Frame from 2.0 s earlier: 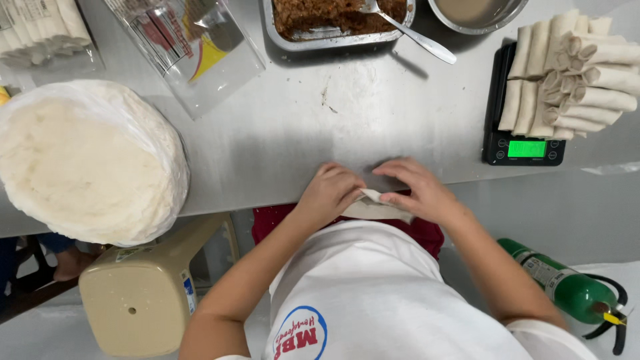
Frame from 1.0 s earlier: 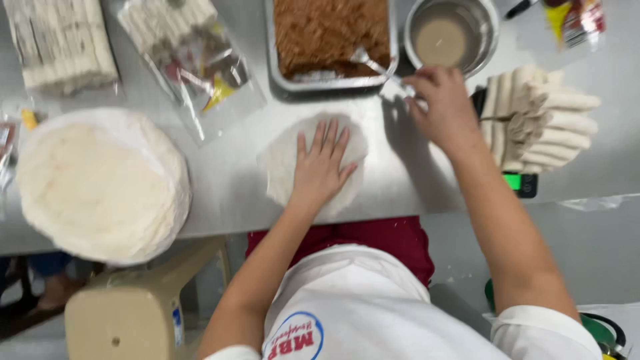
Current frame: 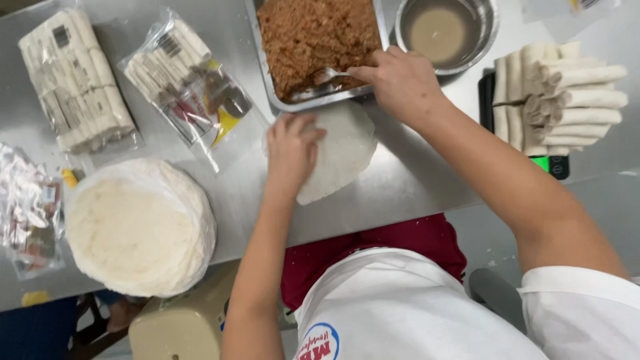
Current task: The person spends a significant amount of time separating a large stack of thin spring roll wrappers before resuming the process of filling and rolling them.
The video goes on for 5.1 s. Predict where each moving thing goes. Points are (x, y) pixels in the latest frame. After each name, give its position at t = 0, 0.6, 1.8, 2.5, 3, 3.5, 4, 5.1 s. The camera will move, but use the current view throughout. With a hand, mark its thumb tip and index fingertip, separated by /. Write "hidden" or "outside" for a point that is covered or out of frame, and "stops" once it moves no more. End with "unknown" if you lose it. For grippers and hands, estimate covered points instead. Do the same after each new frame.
spring roll wrapper / spring roll: (328, 150) (308, 152) (301, 175) (296, 167) (308, 161) (310, 153) (311, 159) (332, 195)
metal fork: (355, 73) (358, 145) (368, 78) (379, 75) stops
left hand: (312, 147)/(325, 139) (338, 226)/(333, 213) (322, 216)/(321, 212) (299, 194)/(297, 192) (313, 193)/(316, 190) (317, 190)/(314, 157) (323, 195)/(328, 188) (352, 220)/(351, 211)
right hand: (381, 83)/(353, 78) (405, 158)/(373, 151) (396, 94)/(378, 79) (333, 181)/(332, 174) (322, 186)/(306, 157) (328, 190)/(323, 186) (448, 18)/outside (355, 232)/(351, 209)

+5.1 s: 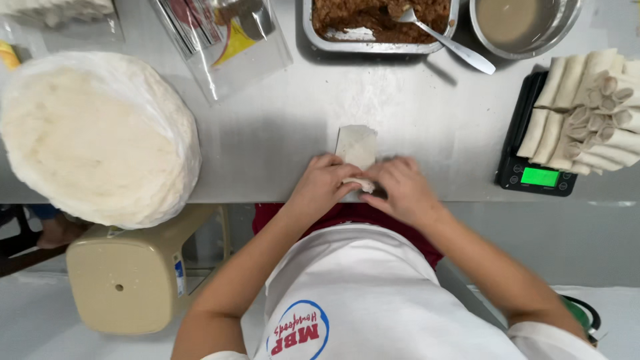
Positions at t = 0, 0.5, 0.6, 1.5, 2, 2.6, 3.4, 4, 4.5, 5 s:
spring roll wrapper / spring roll: (357, 160) (357, 150) (357, 151) (359, 140) (355, 136) (597, 189) (608, 185) (604, 173) (586, 151) (596, 150)
spring roll: hidden hidden hidden hidden hidden (601, 156) (575, 171) (552, 175) (547, 178) (528, 207)
left hand: (360, 191)/(361, 181) (351, 182)/(349, 172) (352, 176)/(347, 168) (347, 146)/(341, 141) (349, 154)/(358, 131) (564, 164)/(572, 146) (556, 182)/(576, 166) (540, 188)/(552, 159) (540, 188)/(552, 171) (520, 213)/(531, 202)
right hand: (360, 204)/(362, 179) (363, 178)/(363, 168) (361, 170)/(362, 164) (377, 147)/(375, 137) (370, 149)/(369, 141) (590, 202)/(586, 189) (602, 196)/(590, 184) (604, 182)/(593, 173) (590, 164)/(616, 155) (570, 209)/(576, 191)

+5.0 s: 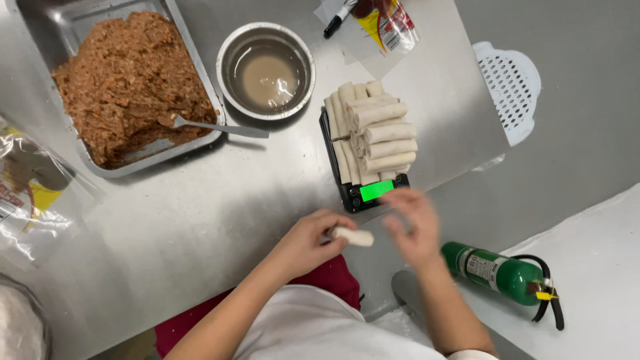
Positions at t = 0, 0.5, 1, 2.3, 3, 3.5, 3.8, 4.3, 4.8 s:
spring roll: (352, 236) (292, 270) (286, 169) (296, 161) stops
bunch of spring rolls: hidden hidden hidden hidden (399, 195) (403, 216) (403, 208) (405, 214) (360, 253)
left hand: (347, 245)/(357, 229) (285, 280)/(290, 259) (170, 333)/(169, 303) (355, 188)/(364, 176) (398, 197)/(396, 171) (393, 194)/(395, 182) (390, 176)/(399, 159) (381, 164)/(394, 159) (337, 262)/(347, 238)
right hand: (386, 222)/(384, 204) (293, 290)/(291, 269) (291, 188)/(290, 169) (388, 181)/(396, 175) (407, 195)/(397, 173) (403, 207)/(394, 188) (405, 197)/(393, 176) (404, 209)/(400, 193) (355, 244)/(355, 225)

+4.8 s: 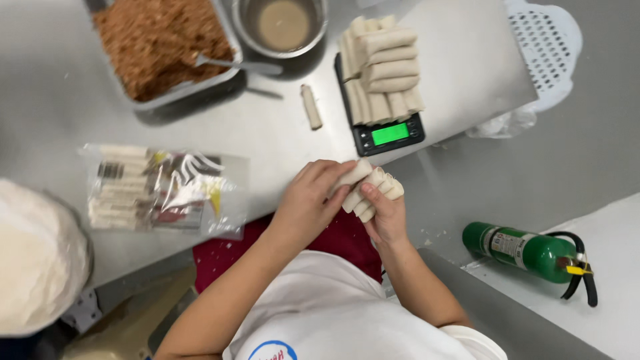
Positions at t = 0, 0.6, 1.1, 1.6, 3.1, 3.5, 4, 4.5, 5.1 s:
printed plastic bag partly filled with spring rolls: (165, 190) (165, 190) (163, 190) (176, 185) (185, 195) (169, 195) (179, 196) (176, 192) (171, 197)
bunch of spring rolls: (370, 190) (275, 223) (301, 208) (283, 170) (219, 186) (185, 180) (190, 185) (178, 178) (146, 177)
left hand: (345, 192)/(355, 168) (267, 258)/(271, 205) (233, 197)/(220, 181) (240, 205)/(234, 204) (246, 205)/(252, 210) (238, 199)/(243, 205) (68, 166)/(121, 154) (117, 216)/(141, 224) (221, 236)/(235, 244)
right hand: (366, 186)/(367, 169) (292, 234)/(288, 187) (316, 229)/(316, 198) (290, 196)/(307, 165) (235, 203)/(223, 159) (214, 194)/(215, 153) (235, 175)/(213, 177) (207, 200)/(203, 197) (171, 218)/(160, 218)

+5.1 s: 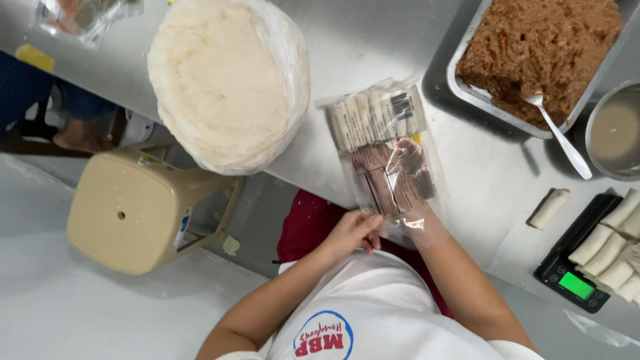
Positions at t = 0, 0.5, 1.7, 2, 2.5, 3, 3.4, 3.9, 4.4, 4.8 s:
bunch of spring rolls: (380, 125) (381, 141) (373, 132) hidden hidden hidden hidden hidden hidden hidden
bunch of spring rolls: hidden hidden hidden hidden hidden outside (616, 329) (638, 292) (591, 298) (574, 332)
left hand: (384, 222)/(383, 233) (401, 240)/(378, 241) (439, 194)/(421, 194) (417, 100)/(428, 91) (402, 156)/(418, 124) (635, 244)/outside outside outside (564, 307)/(604, 296) (606, 276)/(616, 272)
right hand: (363, 171)/(354, 163) (398, 191)/(388, 175) (390, 170)/(387, 151) (361, 179)/(350, 164) (412, 242)/(398, 231) outside (609, 332)/outside (620, 304)/(629, 271) (580, 305)/(582, 280) (581, 323)/(585, 312)

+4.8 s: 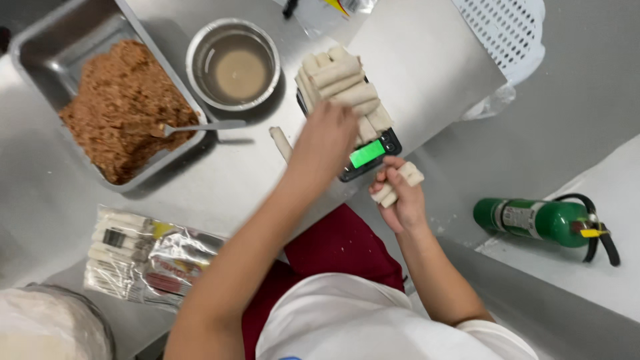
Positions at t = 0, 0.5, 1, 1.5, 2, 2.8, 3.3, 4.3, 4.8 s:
bunch of spring rolls: (398, 185) (371, 186) (377, 189) (388, 203) (390, 193) (369, 189) (391, 186) (379, 187) (389, 191)
left hand: (353, 138)/(353, 129) (366, 188)/(366, 183) (365, 190)/(374, 188) (346, 170)/(369, 162) (356, 126)/(359, 106) (353, 198)/(349, 177) (333, 75)/(346, 45) (349, 204)/(358, 175) (368, 194)/(371, 188)
right hand: (391, 176)/(387, 164) (373, 189)/(354, 175) (375, 186)/(360, 174) (378, 210)/(365, 188) (380, 194)/(375, 180) (357, 194)/(356, 174) (385, 188)/(374, 170) (360, 196)/(365, 177) (368, 207)/(372, 182)

